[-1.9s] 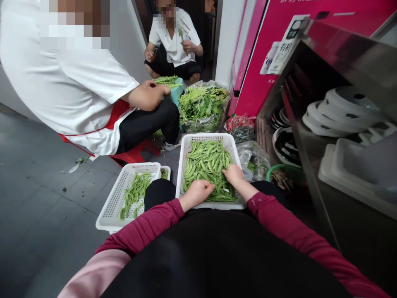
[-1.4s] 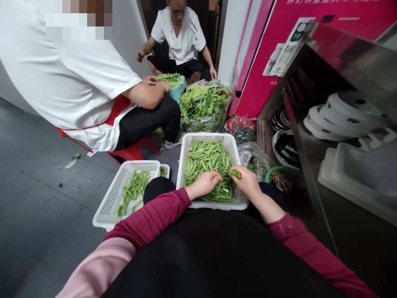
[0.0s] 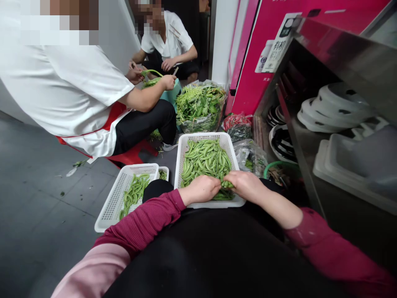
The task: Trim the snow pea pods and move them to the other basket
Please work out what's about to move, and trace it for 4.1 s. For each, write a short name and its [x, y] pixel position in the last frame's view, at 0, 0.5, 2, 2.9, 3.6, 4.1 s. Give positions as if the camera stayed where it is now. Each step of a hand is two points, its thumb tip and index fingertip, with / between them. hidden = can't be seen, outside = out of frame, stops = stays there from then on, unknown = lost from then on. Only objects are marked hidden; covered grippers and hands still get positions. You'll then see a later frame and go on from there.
handful of green snow pea pods: [228, 185] [253, 173] [229, 181] [226, 188] [220, 182] [225, 178]
left hand: [221, 187]/[217, 193] [202, 174]/[198, 181] [217, 185]/[216, 189] [220, 189]/[214, 195] [209, 182]/[200, 191] [213, 184]/[213, 190]
right hand: [229, 186]/[226, 184] [246, 164]/[245, 166] [223, 186]/[221, 181] [230, 188]/[225, 186] [223, 181]/[220, 180] [223, 182]/[220, 178]

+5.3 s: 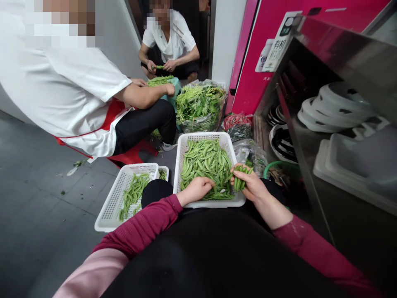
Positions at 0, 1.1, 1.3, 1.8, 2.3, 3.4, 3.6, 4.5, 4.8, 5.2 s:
handful of green snow pea pods: [241, 176] [242, 171] [219, 169] [99, 210] hidden hidden hidden hidden hidden hidden
handful of green snow pea pods: hidden hidden hidden hidden hidden [221, 194] [220, 195] [220, 199] [216, 196] [227, 188]
left hand: [210, 187]/[215, 189] [210, 196]/[211, 199] [206, 197]/[208, 200] [209, 202]/[211, 202] [199, 199]/[199, 207] [219, 193]/[219, 195] [218, 196]/[218, 198] [215, 199]/[213, 198] [214, 194]/[210, 199] [209, 194]/[206, 197]
right hand: [236, 172]/[236, 168] [240, 162]/[240, 163] [220, 160]/[217, 158] [104, 183]/[117, 175] unknown

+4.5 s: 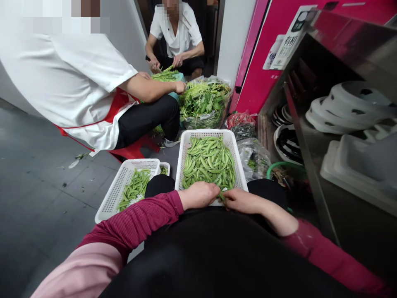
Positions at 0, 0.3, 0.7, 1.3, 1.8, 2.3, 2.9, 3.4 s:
handful of green snow pea pods: [221, 196] [218, 193] [229, 185] [225, 183] [223, 182] [223, 189] [241, 179] [218, 191]
left hand: [216, 196]/[214, 195] [216, 191]/[211, 195] [210, 190]/[207, 194] [206, 183]/[204, 188] [214, 179]/[215, 183] [214, 186]/[217, 194] [202, 184]/[207, 187] [213, 194]/[211, 199]
right hand: [222, 203]/[224, 207] [218, 195]/[217, 193] [231, 175]/[225, 177] [217, 168]/[218, 172] [221, 180]/[216, 178] [227, 186]/[217, 185] [229, 178]/[233, 180] [222, 190]/[222, 189]

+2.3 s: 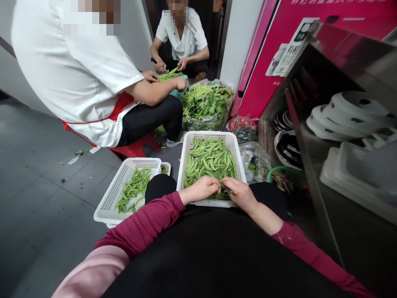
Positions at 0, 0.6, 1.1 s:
handful of green snow pea pods: [226, 190] [245, 181] [221, 191]
left hand: [217, 186]/[220, 194] [205, 184]/[209, 187] [216, 194]/[213, 199]
right hand: [230, 187]/[219, 186] [232, 179]/[237, 181] [225, 191]/[224, 189]

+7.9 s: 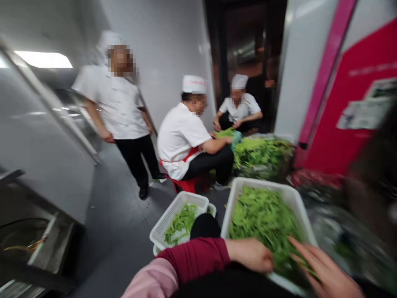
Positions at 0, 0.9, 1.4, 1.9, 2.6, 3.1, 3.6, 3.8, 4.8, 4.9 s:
handful of green snow pea pods: [303, 263] hidden hidden [297, 221] [279, 237] [281, 249] [297, 243] [300, 242] [326, 244] [314, 238]
left hand: [270, 269]/[269, 275] [260, 244]/[261, 250] [259, 253]/[263, 260] [264, 237]/[258, 246] [268, 234]/[266, 242] [264, 247]/[267, 252] [257, 247]/[258, 252] [263, 245]/[267, 252] [258, 255]/[263, 264] [259, 252]/[266, 260]

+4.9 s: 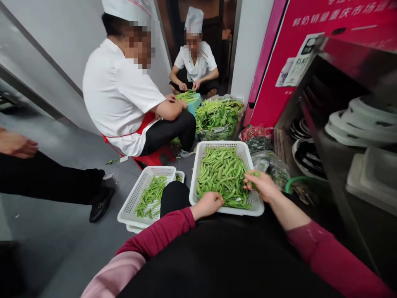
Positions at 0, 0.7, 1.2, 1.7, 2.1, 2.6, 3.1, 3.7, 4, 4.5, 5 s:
handful of green snow pea pods: [254, 179] [219, 175] [235, 191] [243, 189] [235, 193] [256, 188] [248, 192] [252, 187] [243, 186] [229, 185] [232, 186]
left hand: [218, 202]/[223, 206] [217, 200]/[221, 204] [221, 186]/[224, 192] [219, 199]/[221, 206] [219, 197]/[218, 200] [214, 189]/[221, 191] [222, 200]/[226, 208] [215, 189]/[213, 196] [215, 183]/[210, 192] [220, 186]/[220, 192] [219, 191]/[218, 194]
right hand: [245, 174]/[246, 175] [215, 177]/[218, 175] [229, 177]/[231, 178] [234, 191]/[231, 185] [223, 193]/[222, 192] [243, 183]/[241, 181] [236, 190]/[237, 182] [246, 176]/[247, 180] [222, 183]/[222, 180] [225, 186]/[224, 184] [222, 189]/[224, 185]

